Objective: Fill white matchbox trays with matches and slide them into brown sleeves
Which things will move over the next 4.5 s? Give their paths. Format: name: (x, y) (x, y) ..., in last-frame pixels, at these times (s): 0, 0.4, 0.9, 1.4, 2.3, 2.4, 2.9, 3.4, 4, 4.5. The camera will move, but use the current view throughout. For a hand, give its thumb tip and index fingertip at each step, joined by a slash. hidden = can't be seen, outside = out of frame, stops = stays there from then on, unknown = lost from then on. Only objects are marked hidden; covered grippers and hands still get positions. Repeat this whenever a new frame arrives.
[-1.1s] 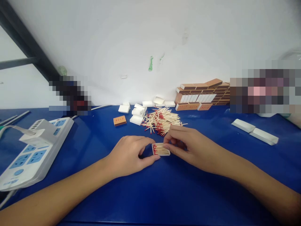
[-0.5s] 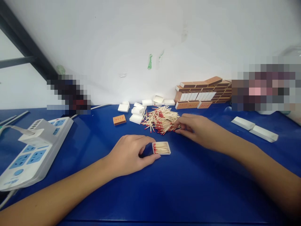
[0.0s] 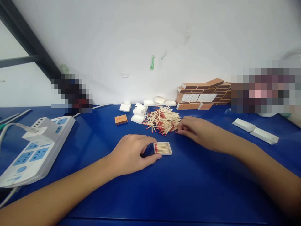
small bunch of red-tipped matches: (175, 130) (158, 147) (162, 146) hidden hidden hidden hidden hidden hidden hidden
red-tipped match: hidden (188, 126) (188, 126) (187, 126) (187, 130) (187, 130) (188, 132) (185, 133) (162, 143) hidden
right hand: (179, 129)/(183, 134) (162, 148)/(162, 151) (165, 147)/(168, 150) (186, 123)/(187, 125) (188, 129)/(192, 131) (188, 129)/(192, 132) (189, 131)/(194, 133) (186, 131)/(191, 133) (166, 142)/(169, 145) (175, 132)/(172, 134)

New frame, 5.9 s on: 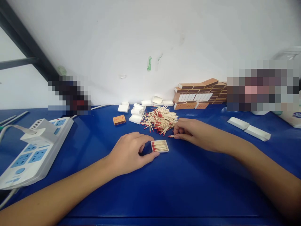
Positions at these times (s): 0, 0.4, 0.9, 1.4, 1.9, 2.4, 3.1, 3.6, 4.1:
small bunch of red-tipped matches: (173, 136) (167, 136) (158, 145) (159, 144) (159, 144) (159, 143) (159, 144) hidden hidden
right hand: (174, 134)/(178, 137) (169, 135)/(173, 139) (159, 145)/(164, 148) (163, 143)/(167, 147) (163, 143)/(165, 145) (164, 142)/(166, 146) (164, 143)/(165, 147) (176, 123)/(179, 129) (173, 135)/(179, 140)

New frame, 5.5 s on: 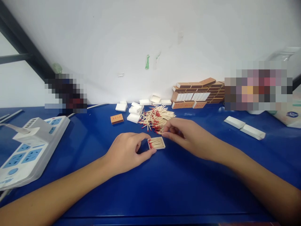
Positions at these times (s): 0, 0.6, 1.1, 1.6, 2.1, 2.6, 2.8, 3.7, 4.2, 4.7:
white matchbox tray: (157, 143) (157, 145) (160, 149) (159, 148) stops
red-tipped match: (160, 133) (156, 145) hidden hidden hidden hidden hidden hidden hidden hidden
red-tipped match: (160, 133) (156, 145) hidden hidden hidden hidden hidden hidden hidden hidden
left hand: (154, 150)/(151, 141) (155, 151)/(151, 142) (156, 156)/(154, 147) (156, 154)/(153, 145) stops
right hand: (164, 134)/(168, 138) (159, 144)/(165, 147) (159, 146)/(162, 148) (159, 145)/(163, 147) (161, 144)/(165, 147) (161, 141)/(165, 146) (163, 142)/(164, 146) (181, 123)/(183, 126) (173, 125)/(176, 127) (177, 124)/(179, 127)

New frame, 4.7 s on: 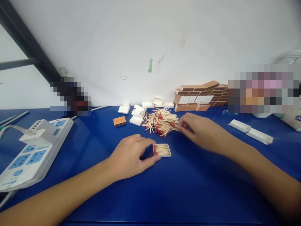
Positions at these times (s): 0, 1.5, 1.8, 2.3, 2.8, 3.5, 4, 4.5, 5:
small bunch of red-tipped matches: (176, 127) (168, 128) (165, 132) (165, 134) (161, 140) (161, 143) (162, 139) (161, 140) (160, 141)
right hand: (181, 127)/(182, 130) (173, 128)/(174, 132) (170, 134)/(172, 137) (169, 135)/(172, 140) (164, 142)/(167, 147) (166, 143)/(167, 146) (164, 141)/(167, 146) (164, 142)/(165, 145) (165, 142)/(164, 145)

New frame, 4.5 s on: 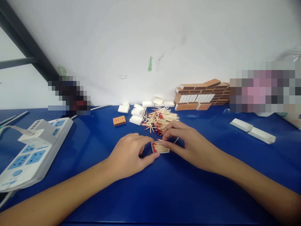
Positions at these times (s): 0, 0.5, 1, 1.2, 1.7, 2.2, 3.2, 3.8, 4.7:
red-tipped match: (176, 141) (176, 141) (176, 141) (176, 141) (176, 141) (168, 139) hidden hidden hidden
right hand: (163, 142)/(165, 146) (164, 143)/(163, 146) (163, 145)/(161, 147) (166, 140)/(164, 143) (183, 142)/(183, 141) (170, 138)/(173, 142) (153, 117)/(155, 120) (143, 97)/(143, 97) unknown

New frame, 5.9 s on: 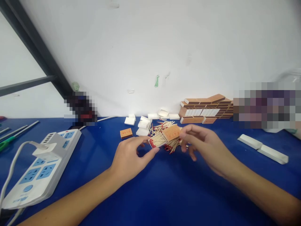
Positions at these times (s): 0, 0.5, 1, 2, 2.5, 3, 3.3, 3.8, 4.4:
brown matchbox sleeve: (172, 132) (172, 136) (171, 142) (172, 140) (164, 158) (147, 122) (138, 109) (127, 120) (128, 133)
left hand: (157, 148)/(154, 140) (157, 149)/(154, 138) (161, 150)/(156, 150) (162, 154)/(158, 141) (170, 177)/(164, 148) (145, 128)/(143, 120) (138, 112)/(134, 108) (128, 125)/(124, 117) (162, 154)/(157, 156)
right hand: (180, 132)/(182, 137) (176, 137)/(171, 129) (174, 137)/(169, 143) (175, 137)/(166, 135) (169, 158)/(157, 145) (176, 145)/(170, 133) (176, 146)/(170, 136) (175, 147)/(171, 138) (180, 139)/(180, 142)

